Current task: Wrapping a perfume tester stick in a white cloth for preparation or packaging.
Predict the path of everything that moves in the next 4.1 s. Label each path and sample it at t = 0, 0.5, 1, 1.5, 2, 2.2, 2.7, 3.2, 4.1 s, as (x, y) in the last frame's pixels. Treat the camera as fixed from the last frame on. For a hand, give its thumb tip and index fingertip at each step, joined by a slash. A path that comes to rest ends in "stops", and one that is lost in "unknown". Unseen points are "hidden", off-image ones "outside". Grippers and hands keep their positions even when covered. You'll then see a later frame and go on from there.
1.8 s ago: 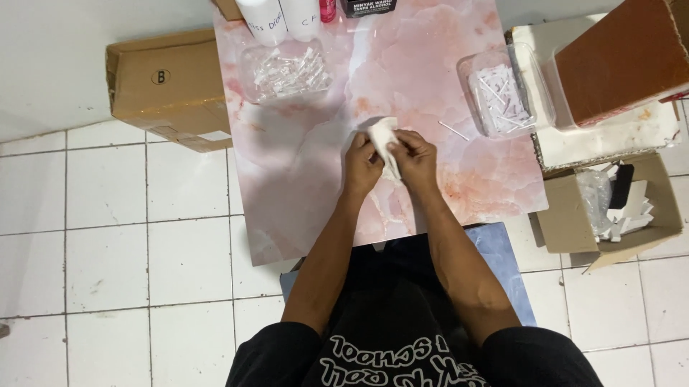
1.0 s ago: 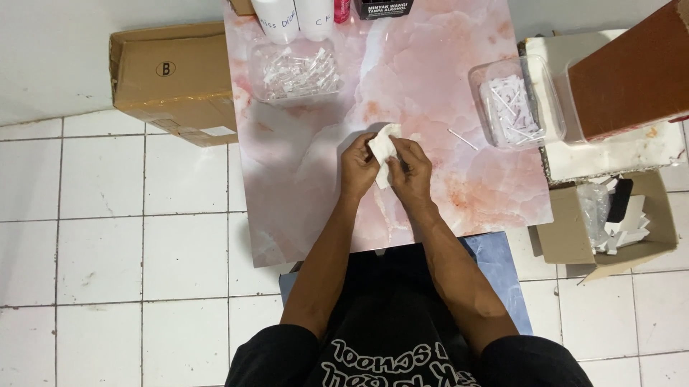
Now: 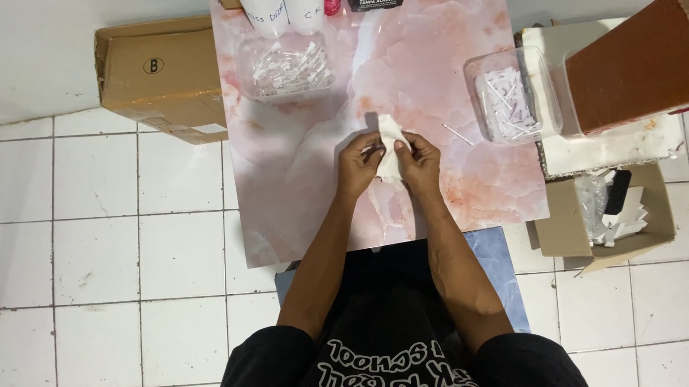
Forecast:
white cloth: (390, 147) (386, 149) (386, 146) (390, 164) (388, 151) (387, 142) (398, 131) (379, 125) (369, 145)
left hand: (384, 150)/(384, 134) (381, 145)/(381, 131) (388, 145)/(386, 134) (378, 144)/(383, 137) (381, 143)/(383, 141) (373, 139)/(376, 136) (379, 151)/(379, 140) (374, 144)/(379, 139) (375, 153)/(367, 131)
right hand: (397, 141)/(395, 136) (387, 146)/(391, 137) (385, 147)/(390, 132) (385, 153)/(390, 138) (397, 133)/(385, 131) (374, 158)/(395, 133) (427, 113)/(422, 104) (380, 142)/(377, 132) (396, 143)/(397, 128)

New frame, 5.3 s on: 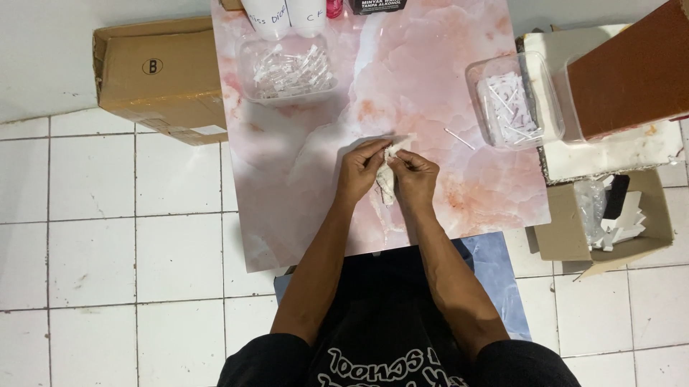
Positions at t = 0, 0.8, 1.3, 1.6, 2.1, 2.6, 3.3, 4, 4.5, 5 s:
white cloth: (389, 170) (391, 152) (384, 154) (391, 166) (391, 156) (386, 134) (394, 165) (386, 167) (393, 172) (385, 173)
left hand: (384, 150)/(391, 139) (385, 157)/(382, 144) (385, 152)/(381, 138) (388, 159)/(388, 145) (367, 145)/(370, 128) (377, 147)/(371, 141) (373, 140)/(378, 162) (375, 138)/(382, 155) (380, 153)/(391, 143) (382, 149)/(383, 144)
right hand: (386, 156)/(393, 151) (390, 136)/(390, 138) (388, 144)/(386, 138) (388, 142)/(384, 145) (391, 154)/(390, 149) (378, 153)/(385, 138) (409, 144)/(397, 141) (389, 152)/(392, 137) (404, 143)/(391, 147) (390, 156)/(393, 143)

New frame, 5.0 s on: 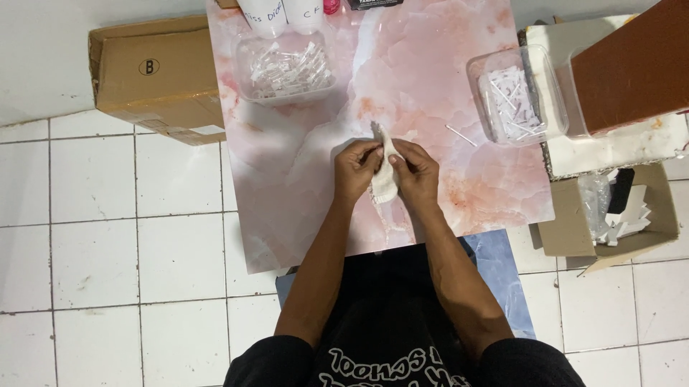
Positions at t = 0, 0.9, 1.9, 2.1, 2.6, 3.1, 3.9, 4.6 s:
white cloth: (384, 172) (375, 165) (378, 150) (388, 146) (397, 134) (383, 122) (373, 170) (367, 156)
small clear tester vial: hidden hidden hidden (373, 140) (373, 141) (382, 152) hidden hidden
left hand: (381, 148)/(382, 143) (368, 140)/(370, 137) (366, 141)/(369, 138) (368, 139)/(370, 138) (363, 138)/(366, 138) (379, 145)/(380, 140) (368, 146)/(371, 143) (368, 144)/(368, 139)
right hand: (389, 155)/(392, 142) (376, 161)/(386, 142) (375, 153)/(385, 130) (393, 141)/(411, 110) (412, 134)/(408, 124) (386, 120)/(387, 120) (382, 154)/(385, 146) (373, 151)/(372, 141)

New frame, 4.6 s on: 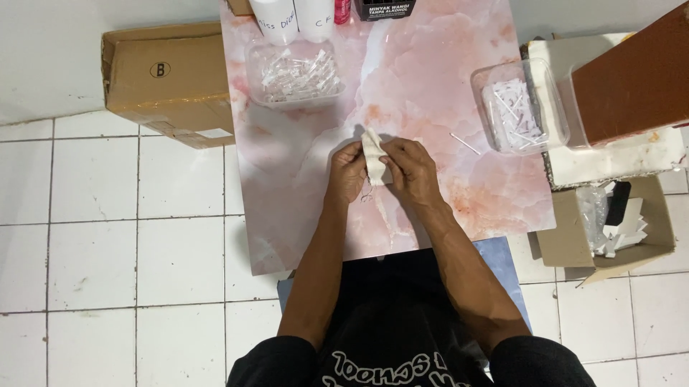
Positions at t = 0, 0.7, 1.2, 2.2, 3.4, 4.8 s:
white cloth: (375, 159) (384, 170) (389, 173) (395, 162) (385, 153) (393, 162)
left hand: (374, 149)/(374, 144) (371, 146)/(375, 146) (388, 156)/(391, 142) (397, 165)/(389, 152) (385, 141)/(378, 131) (385, 150)/(390, 137)
right hand: (381, 154)/(380, 144) (384, 163)/(385, 148) (388, 158)/(387, 150) (394, 140)/(392, 144) (388, 159)/(388, 138) (396, 161)/(394, 157)

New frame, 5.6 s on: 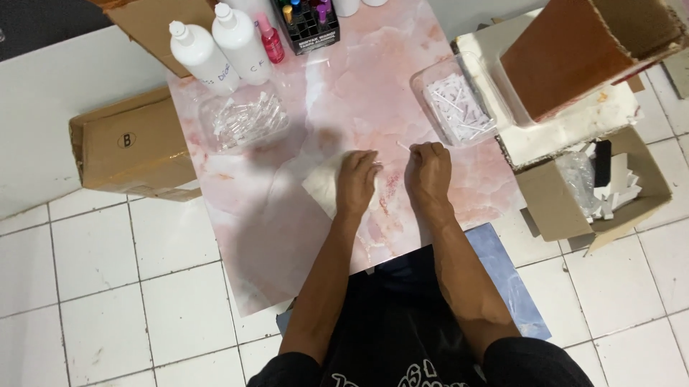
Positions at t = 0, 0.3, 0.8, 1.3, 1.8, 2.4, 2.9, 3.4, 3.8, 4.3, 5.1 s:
small clear tester vial: (376, 166) (372, 163) (373, 168) (371, 168) (359, 167) (359, 164) (361, 173) (361, 169) (358, 167) (357, 168) (363, 167)
white plastic tester stick: (406, 147) (388, 164) (381, 169) (375, 170) (368, 170) (369, 173) (368, 176) (370, 173) stops
left hand: (382, 165)/(378, 152) (380, 167)/(373, 154) (377, 170)/(378, 156) (379, 169)/(374, 161) (363, 170)/(364, 156) (356, 162)/(360, 162) (365, 177)/(370, 169) (365, 163)/(360, 153) (366, 172)/(364, 160) (363, 179)/(366, 156) (367, 174)/(365, 159)
right hand: (413, 152)/(412, 151) (402, 163)/(398, 168) (382, 171)/(384, 171) (385, 169)/(385, 170) (379, 172)/(380, 173) (381, 173)/(378, 177) (377, 172)/(375, 176) (378, 173)/(374, 175) (381, 171)/(378, 171) (376, 170)/(375, 168) (381, 168)/(379, 171)

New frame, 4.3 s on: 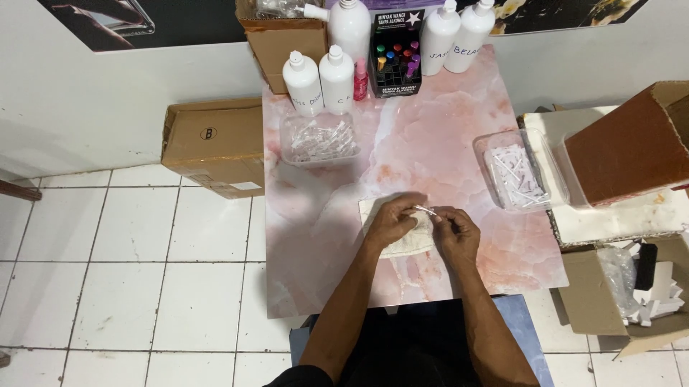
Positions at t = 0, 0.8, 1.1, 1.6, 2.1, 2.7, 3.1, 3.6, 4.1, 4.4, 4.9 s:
small clear tester vial: (415, 209) (417, 210) (422, 208) (418, 209) (418, 208) (416, 214) (419, 206) (425, 214) (429, 216) stops
white plastic tester stick: (426, 211) (432, 212) (432, 216) (429, 213) (436, 211) (426, 216) (460, 211) (452, 217) (437, 218) stops
left hand: (418, 220)/(426, 200) (420, 217)/(421, 203) (420, 206)/(422, 205) (421, 213)/(424, 204) (423, 214)/(416, 209) (428, 218)/(428, 210) (421, 209)/(419, 200) (430, 217)/(428, 207) (427, 220)/(430, 212) (427, 215)/(430, 215) (434, 224)/(434, 213)
right hand: (433, 215)/(432, 213) (439, 214)/(436, 217) (435, 216)/(432, 218) (432, 215)/(432, 215) (445, 213)/(440, 215) (431, 218)/(430, 217) (451, 211)/(452, 215) (435, 212)/(438, 211) (438, 217)/(433, 219) (440, 217)/(431, 216) (441, 216)/(437, 219)

